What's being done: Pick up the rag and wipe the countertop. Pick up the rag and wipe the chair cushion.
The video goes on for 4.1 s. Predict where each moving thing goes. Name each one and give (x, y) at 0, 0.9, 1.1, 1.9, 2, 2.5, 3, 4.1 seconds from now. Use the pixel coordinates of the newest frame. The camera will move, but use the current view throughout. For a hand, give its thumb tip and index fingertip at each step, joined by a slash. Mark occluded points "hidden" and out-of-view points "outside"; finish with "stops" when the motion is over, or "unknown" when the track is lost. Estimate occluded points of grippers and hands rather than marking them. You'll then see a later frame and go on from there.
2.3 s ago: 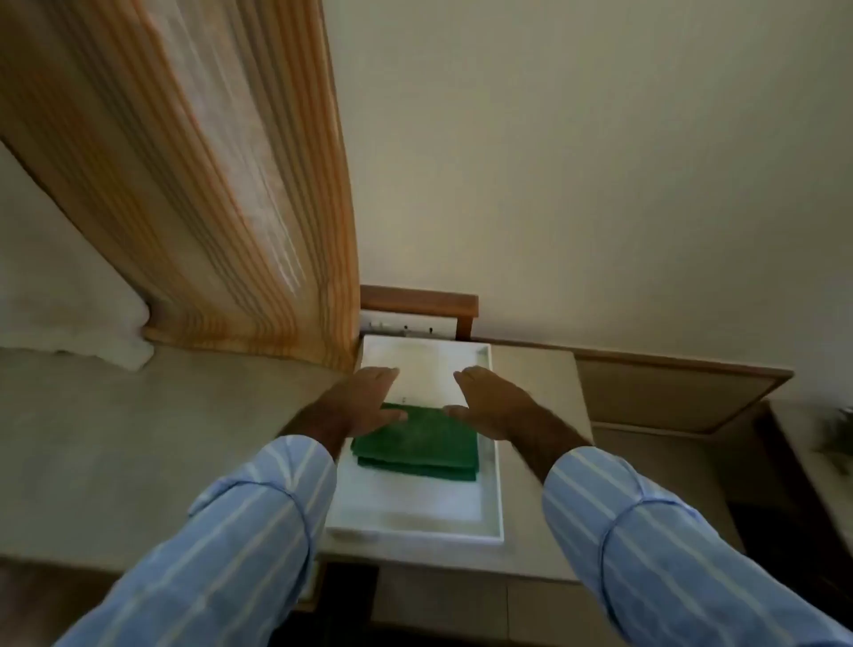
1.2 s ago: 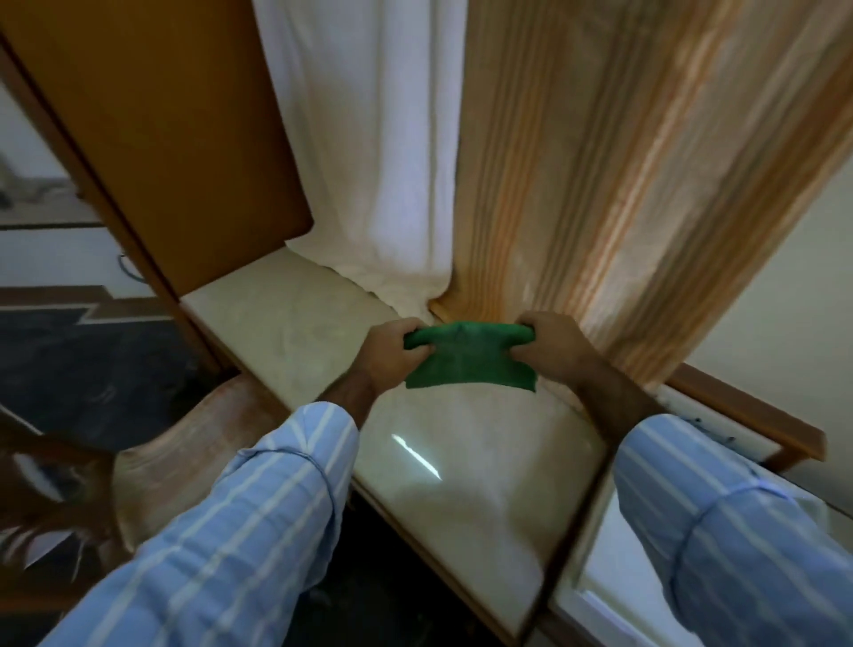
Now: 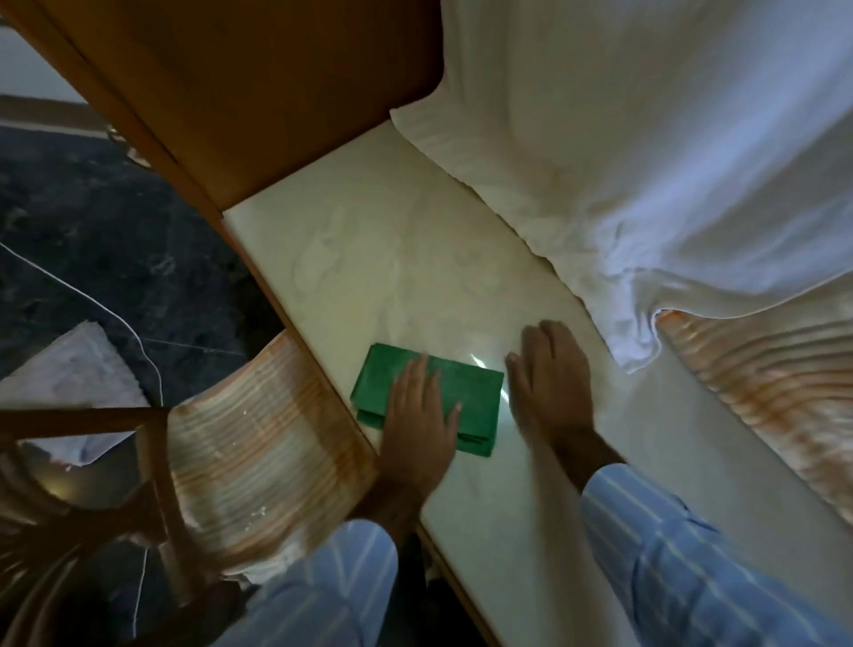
folded green rag: (428, 398) (420, 330) (356, 306) (354, 311) (360, 275) (445, 338) (446, 343) (234, 464)
left hand: (454, 404)/(434, 372) (440, 347)/(426, 308) (380, 317)/(360, 284) (378, 330)/(364, 290) (389, 288)/(369, 253) (474, 363)/(459, 317) (414, 306)/(412, 258) (204, 473)/(182, 475)
right hand: (517, 356)/(530, 339) (524, 356)/(528, 319) (526, 356)/(529, 319) (524, 357)/(529, 319) (524, 356)/(528, 319) (522, 356)/(529, 321) (477, 356)/(502, 351) (268, 450)/(274, 444)

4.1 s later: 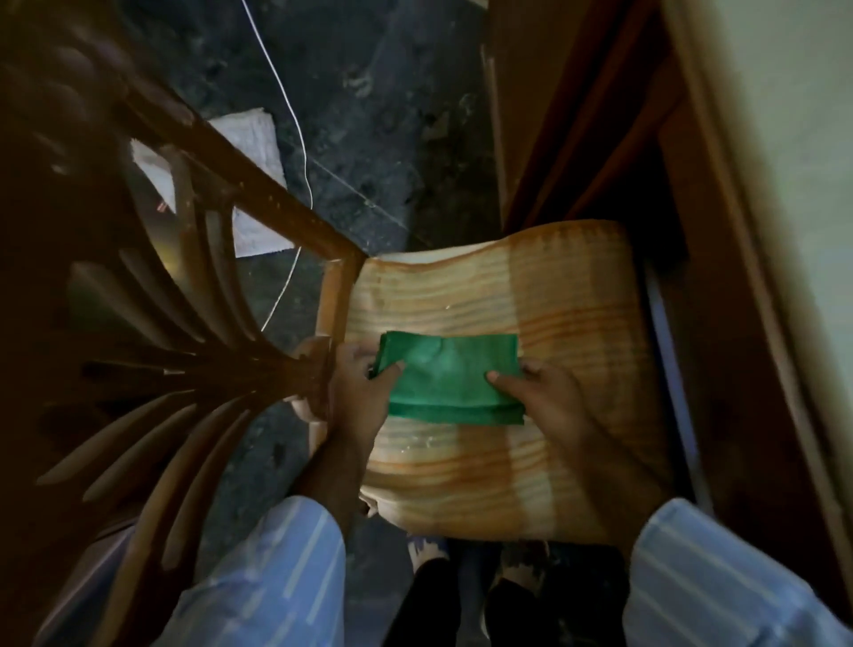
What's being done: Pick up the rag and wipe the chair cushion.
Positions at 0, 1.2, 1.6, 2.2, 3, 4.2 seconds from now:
folded green rag: (449, 378) (431, 367) (439, 427) (407, 433) (448, 331) (447, 383)
left hand: (402, 365)/(377, 354) (414, 391)/(435, 361) (407, 439)/(427, 405) (401, 462)/(406, 430) (434, 355)/(444, 322) (467, 414)/(457, 383)
right hand: (492, 381)/(493, 374) (506, 291)/(498, 261) stops

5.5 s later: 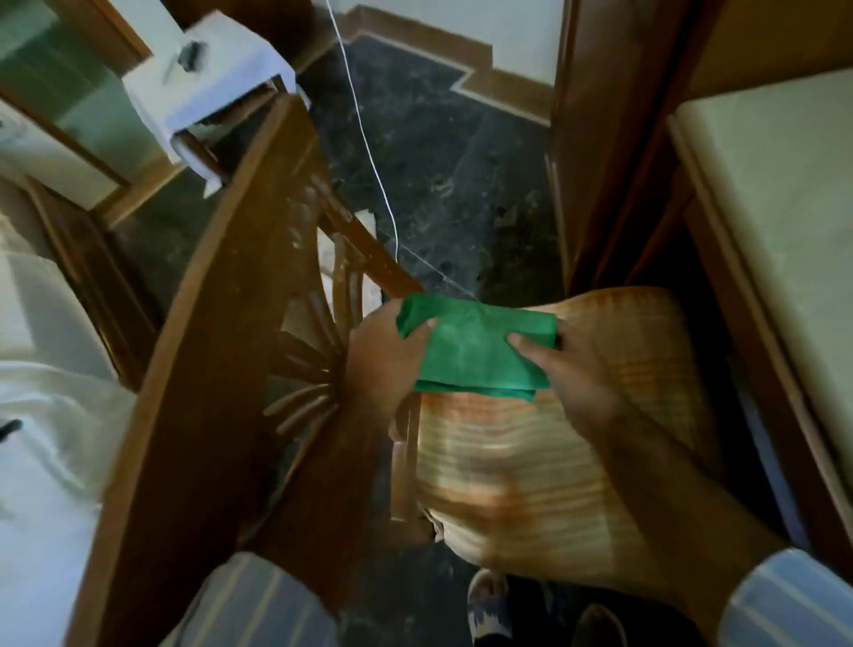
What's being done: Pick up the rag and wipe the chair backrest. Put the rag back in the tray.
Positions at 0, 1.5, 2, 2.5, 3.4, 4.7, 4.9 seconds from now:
folded green rag: (476, 347) (382, 251) (360, 227) (334, 197) (379, 239) hidden hidden
left hand: (431, 316)/(416, 308) (284, 206)/(239, 145) unknown
right hand: (510, 341)/(515, 327) (346, 241)/(381, 239) unknown

